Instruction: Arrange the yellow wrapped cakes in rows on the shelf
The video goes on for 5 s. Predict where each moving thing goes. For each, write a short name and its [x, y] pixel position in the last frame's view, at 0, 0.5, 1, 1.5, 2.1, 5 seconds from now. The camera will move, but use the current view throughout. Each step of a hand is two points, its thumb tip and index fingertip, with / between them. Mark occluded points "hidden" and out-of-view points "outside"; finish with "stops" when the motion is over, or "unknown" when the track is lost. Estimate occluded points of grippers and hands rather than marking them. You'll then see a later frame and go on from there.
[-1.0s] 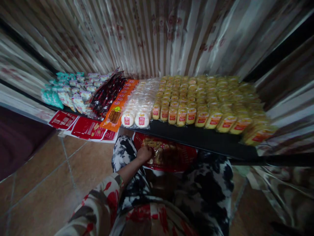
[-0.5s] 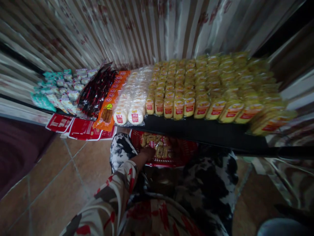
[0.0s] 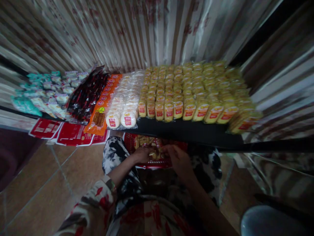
yellow wrapped cake: hidden [166, 151] [179, 148] [212, 132] [228, 122] [229, 122]
left hand: [151, 158]/[156, 153] [162, 151]/[162, 143] [178, 152]/[178, 137] [210, 136]/[220, 124] [229, 127]/[241, 117] [148, 149]/[146, 148]
right hand: [165, 148]/[163, 147] [175, 153]/[173, 151] [192, 157]/[190, 151] [233, 154]/[221, 146] [228, 146]/[229, 132] [153, 153]/[150, 152]

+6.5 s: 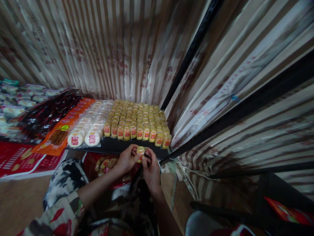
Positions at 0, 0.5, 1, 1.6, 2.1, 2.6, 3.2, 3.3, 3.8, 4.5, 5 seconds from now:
yellow wrapped cake: [140, 153] [152, 139] stops
left hand: [138, 155]/[139, 149] [150, 141]/[149, 138] [151, 140]/[150, 135] [150, 143]/[150, 144] [151, 142]/[151, 144] [124, 164]/[127, 164] [111, 164]/[111, 163] [111, 165]/[111, 164] unknown
right hand: [144, 157]/[147, 149] [154, 153]/[153, 144] [154, 151]/[154, 141] [154, 151]/[153, 141] [153, 150]/[153, 142] [128, 163]/[123, 160] [114, 166]/[113, 166] [114, 165]/[113, 166] unknown

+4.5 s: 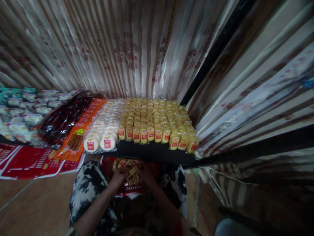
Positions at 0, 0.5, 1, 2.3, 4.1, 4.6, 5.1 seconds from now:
yellow wrapped cake: [132, 172] [134, 173] [144, 174] hidden hidden hidden hidden
yellow wrapped cake: hidden hidden hidden hidden [132, 168] [144, 166] [163, 142]
left hand: [131, 173]/[129, 171] [128, 182]/[130, 169] [136, 180]/[141, 169] [156, 174]/[160, 169] [128, 172]/[131, 162] [141, 167]/[137, 154] [163, 144]/[164, 136]
right hand: [136, 167]/[136, 165] [142, 171]/[143, 168] [153, 172]/[151, 165] [163, 171]/[159, 171] unknown

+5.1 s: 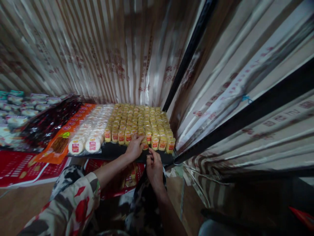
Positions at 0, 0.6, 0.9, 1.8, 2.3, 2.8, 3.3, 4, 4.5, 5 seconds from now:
yellow wrapped cake: hidden hidden hidden hidden hidden hidden hidden [126, 169] [141, 165] [137, 150]
left hand: [144, 144]/[146, 136] [146, 142]/[147, 137] [147, 142]/[149, 137] [119, 175]/[122, 175] unknown
right hand: [150, 156]/[149, 149] [155, 152]/[154, 143] [156, 153]/[154, 143] [124, 172]/[119, 168] unknown

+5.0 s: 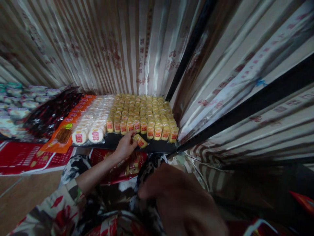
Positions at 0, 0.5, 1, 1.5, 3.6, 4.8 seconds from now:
yellow wrapped cake: [140, 140] [143, 131] stops
left hand: [137, 142]/[138, 133] [140, 130]/[145, 124] [142, 133]/[141, 126] [143, 133]/[143, 128] [126, 160]/[126, 157] [123, 159]/[123, 157]

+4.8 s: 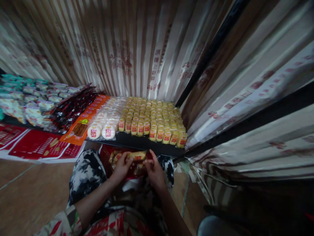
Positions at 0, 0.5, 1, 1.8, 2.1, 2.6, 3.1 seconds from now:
yellow wrapped cake: [138, 156] [150, 154] [168, 148] [177, 141] stops
left hand: [134, 158]/[132, 156] [147, 152]/[144, 155] [170, 147]/[169, 146] [177, 144]/[179, 140] [176, 146]/[180, 147] [175, 149]/[178, 145] [174, 151]/[179, 147]
right hand: [146, 161]/[149, 151] [157, 159]/[157, 153] [170, 159]/[171, 151] [174, 155]/[175, 146] [170, 153]/[174, 145] [169, 153]/[177, 145] [170, 153]/[174, 145]

